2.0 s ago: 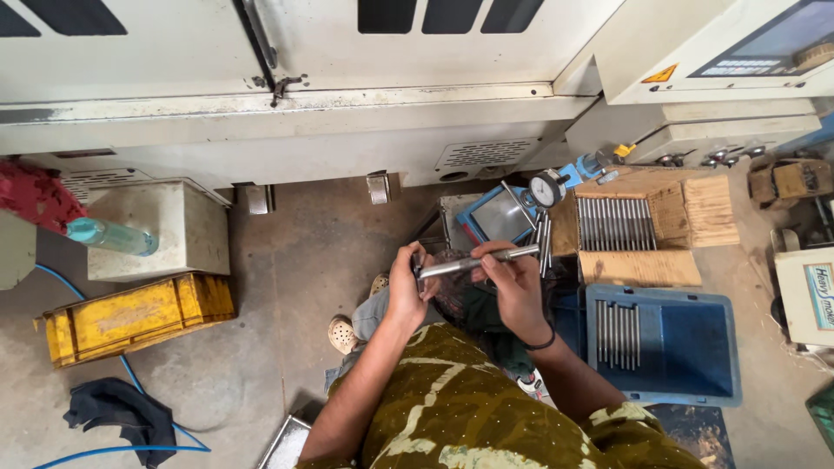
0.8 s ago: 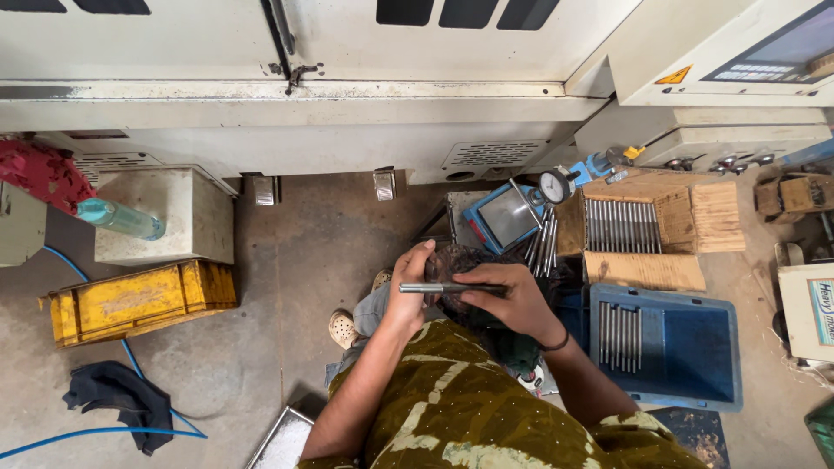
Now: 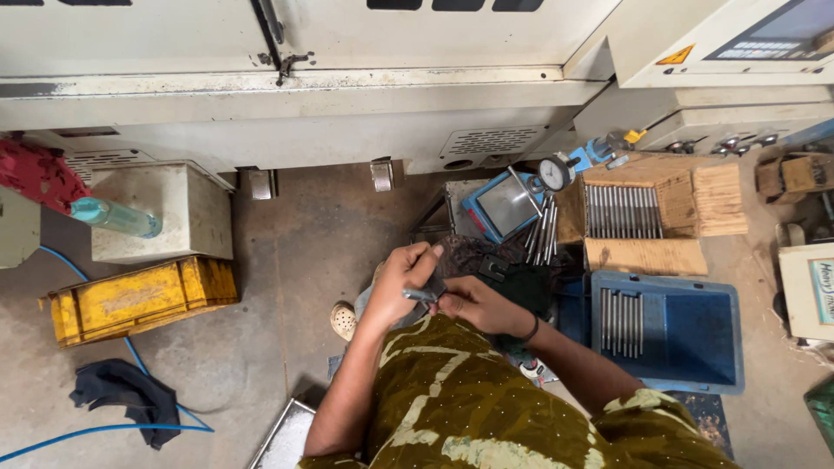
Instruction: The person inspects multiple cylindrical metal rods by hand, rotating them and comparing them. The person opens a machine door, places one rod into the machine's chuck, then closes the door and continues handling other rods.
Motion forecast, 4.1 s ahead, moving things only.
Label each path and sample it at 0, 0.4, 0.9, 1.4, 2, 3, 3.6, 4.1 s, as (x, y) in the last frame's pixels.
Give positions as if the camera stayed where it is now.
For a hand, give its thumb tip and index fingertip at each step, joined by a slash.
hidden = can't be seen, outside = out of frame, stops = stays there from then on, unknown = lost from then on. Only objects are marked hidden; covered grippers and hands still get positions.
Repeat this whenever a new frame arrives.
shiny steel rod: (425, 296) (425, 291) (453, 306) (431, 279) (420, 281) (484, 281) (505, 272) (485, 260)
small flat metal gauge: (434, 284) (433, 281) (395, 259) (427, 266) (427, 274) (467, 270) (493, 275) hidden
left hand: (439, 248)/(434, 275) (430, 237)/(422, 268) (386, 221)/(394, 245) (420, 233)/(427, 260) (427, 235)/(427, 263) (457, 266)/(456, 271) (455, 254)/(459, 250) (430, 236)/(439, 232)
right hand: (442, 302)/(436, 315) (439, 292)/(439, 307) (438, 303)/(458, 314) (437, 287)/(441, 282) (430, 287)/(434, 294) (467, 283)/(465, 287) (498, 276)/(511, 264) (480, 272)/(491, 264)

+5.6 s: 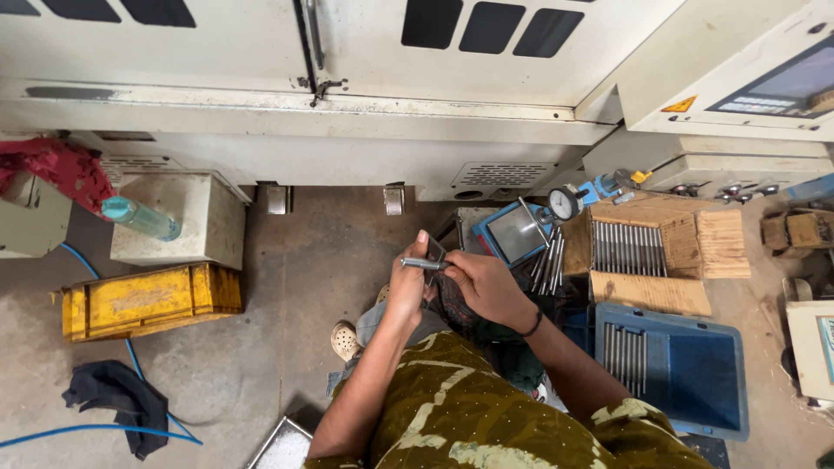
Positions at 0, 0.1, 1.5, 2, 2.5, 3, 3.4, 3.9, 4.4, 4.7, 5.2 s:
shiny steel rod: (427, 264) (428, 264) (552, 285) (576, 240) hidden hidden hidden hidden hidden hidden hidden
small flat metal gauge: (435, 257) (436, 255) (513, 309) stops
grey steel rod: hidden hidden hidden hidden hidden hidden hidden (625, 374) (667, 353) (554, 273) (428, 248)
left hand: (421, 234)/(433, 260) (420, 234)/(431, 261) (443, 276)/(447, 271) (429, 272)/(435, 272) (426, 272)/(431, 272) (424, 260)/(433, 262) (435, 261)/(444, 262) (439, 266)/(448, 270) (453, 251)/(464, 249) (488, 287)/(482, 242) (415, 236)/(436, 257)
right hand: (445, 270)/(445, 266) (444, 270)/(448, 269) (550, 292)/(545, 296) (570, 245)/(575, 246) (579, 249)/(575, 251) (615, 269)/(616, 252) (608, 356)/(613, 354) (632, 368)/(641, 374) (663, 344)/(688, 354) (556, 282)/(558, 268) (633, 233)/(643, 229)

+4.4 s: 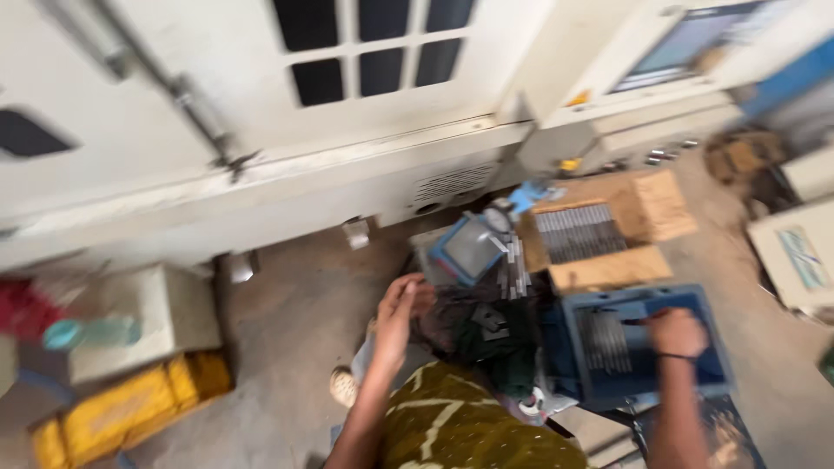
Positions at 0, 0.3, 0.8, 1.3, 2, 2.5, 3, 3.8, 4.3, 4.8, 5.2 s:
grey steel rod: (645, 320) (512, 280) (381, 292) (386, 292) (497, 316) (458, 281) (306, 314) (312, 331) (325, 360) (348, 392) (328, 344)
grey steel rod: hidden hidden hidden hidden hidden (520, 290) (336, 315) (366, 332) (366, 336) (391, 362) (368, 311)
left hand: (411, 284)/(423, 277) (447, 318)/(429, 276) (365, 284)/(391, 299) (366, 274)/(389, 318) (487, 286)/(512, 293) (471, 288)/(478, 300) (319, 309)/(329, 296) (344, 320)/(342, 299) (356, 341)/(356, 325) (387, 377)/(389, 363) (296, 345)/(338, 317)
right hand: (639, 312)/(664, 316) (516, 289)/(515, 274) (575, 222)/(583, 216) (607, 327)/(627, 335) (615, 339)/(618, 346) (526, 294)/(527, 283) (330, 292)/(314, 281) (377, 329)/(364, 353) (373, 338)/(359, 343) (373, 344)/(363, 335) (381, 327)/(359, 318)

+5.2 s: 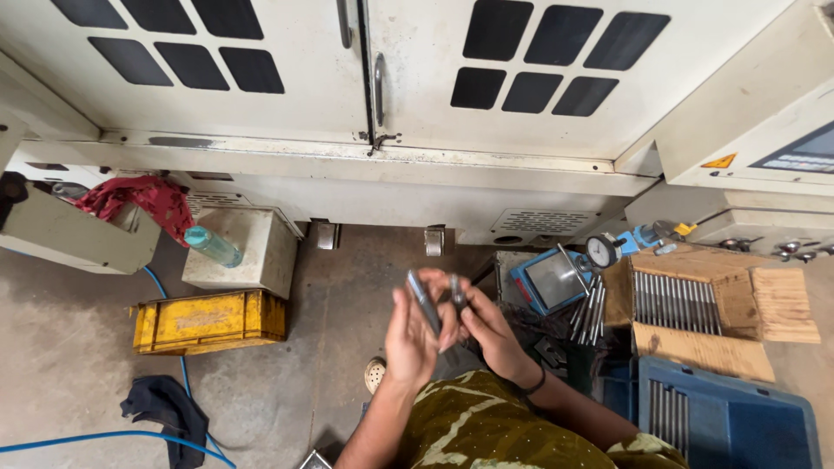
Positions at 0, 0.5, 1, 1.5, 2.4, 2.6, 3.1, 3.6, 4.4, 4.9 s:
grey steel rod: (425, 304) (456, 293) (469, 350) (456, 362) (417, 325) (409, 317) (397, 308) (322, 329) (320, 303) (345, 219)
grey steel rod: (457, 294) (483, 290) (490, 309) (485, 306) (465, 309) (454, 309) (434, 294) (370, 273) (359, 255) (393, 197)
left hand: (399, 295)/(439, 284) (463, 304)/(457, 276) (458, 343)/(492, 338) (470, 357)/(478, 365) (424, 307)/(440, 319) (433, 306)/(434, 299) (428, 287)/(426, 283) (303, 294)/(321, 283) (324, 264)/(341, 250) (362, 203)/(383, 190)
right hand: (465, 311)/(446, 299) (469, 328)/(463, 297) (471, 323)/(467, 317) (456, 328)/(469, 318) (445, 333)/(452, 319) (461, 328)/(450, 323) (447, 309)/(438, 291) (401, 272)/(385, 259) (400, 229)/(369, 243) (425, 180)/(401, 187)

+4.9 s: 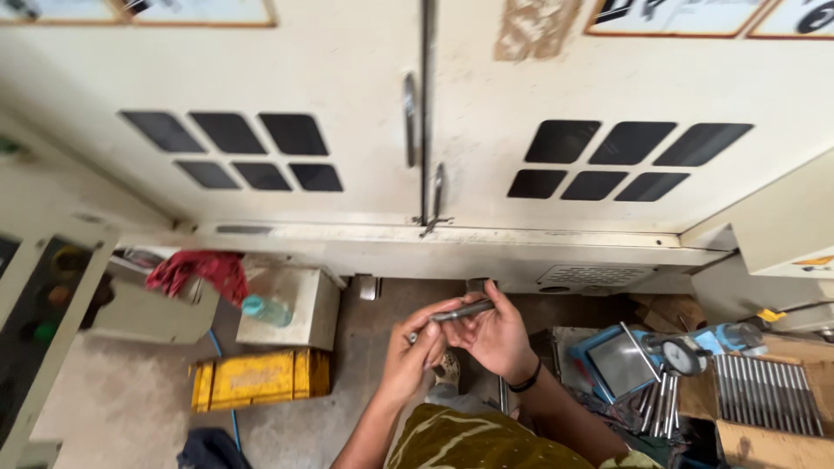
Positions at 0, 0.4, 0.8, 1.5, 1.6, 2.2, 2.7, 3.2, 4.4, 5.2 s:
grey steel rod: (416, 339) (421, 296) (410, 272) (404, 244) (410, 245) (406, 242) (398, 248) (394, 256) (406, 265) (401, 274)
grey steel rod: (463, 310) (459, 266) (444, 241) (429, 220) (441, 223) (419, 214) (414, 218) (405, 227) (434, 236) (418, 240)
left hand: (433, 323)/(453, 304) (432, 267)/(444, 270) (411, 245)/(427, 241) (422, 225)/(428, 215) (434, 229)/(438, 225) (409, 209)/(421, 205) (394, 213)/(405, 214) (384, 221)/(398, 223) (421, 241)/(428, 234) (396, 240)/(411, 239)
right hand: (492, 285)/(471, 300) (496, 245)/(466, 257) (481, 218)/(454, 232) (467, 198)/(435, 202) (466, 201)/(437, 209) (459, 203)/(443, 212) (445, 220)/(443, 211) (441, 214)/(433, 213) (468, 212)/(444, 225) (458, 210)/(430, 234)

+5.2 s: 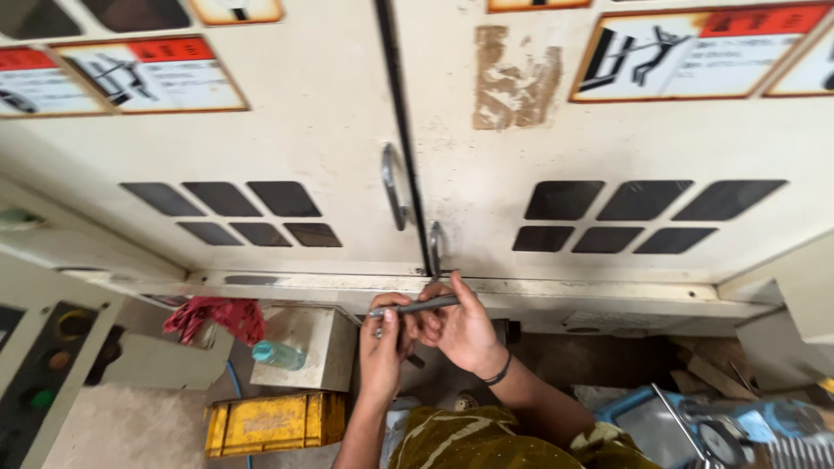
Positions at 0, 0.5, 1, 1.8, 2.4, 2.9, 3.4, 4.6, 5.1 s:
grey steel rod: (395, 345) (393, 323) (391, 229) (264, 248) (156, 247) (120, 244) (114, 241) stops
grey steel rod: (414, 306) (450, 294) (457, 274) (347, 208) (293, 124) (322, 106) (281, 165) (267, 118) (264, 118)
machined steel rod: hidden hidden hidden hidden hidden (260, 119) (281, 119) (278, 181) (276, 182)
cream sliding machine door with tape mark: (606, 150) (606, 150) (606, 150) (569, 136) (469, 208) hidden hidden hidden hidden
cream sliding machine door with large handle: (228, 156) (228, 156) (251, 146) (78, 114) outside outside outside outside outside
left hand: (390, 308)/(407, 305) (393, 284)/(417, 286) (408, 214)/(408, 216) (281, 229)/(281, 229) (157, 223)/(172, 232) (115, 221)/(131, 227) (109, 219)/(128, 224) (101, 217)/(126, 230) (102, 216)/(126, 226)
right hand: (458, 273)/(427, 300) (488, 264)/(455, 284) (502, 253)/(469, 268) (385, 191)/(349, 197) (307, 99)/(305, 110) (336, 95)/(324, 92) (293, 100)/(278, 103) (275, 136)/(291, 110) (269, 136)/(287, 108)

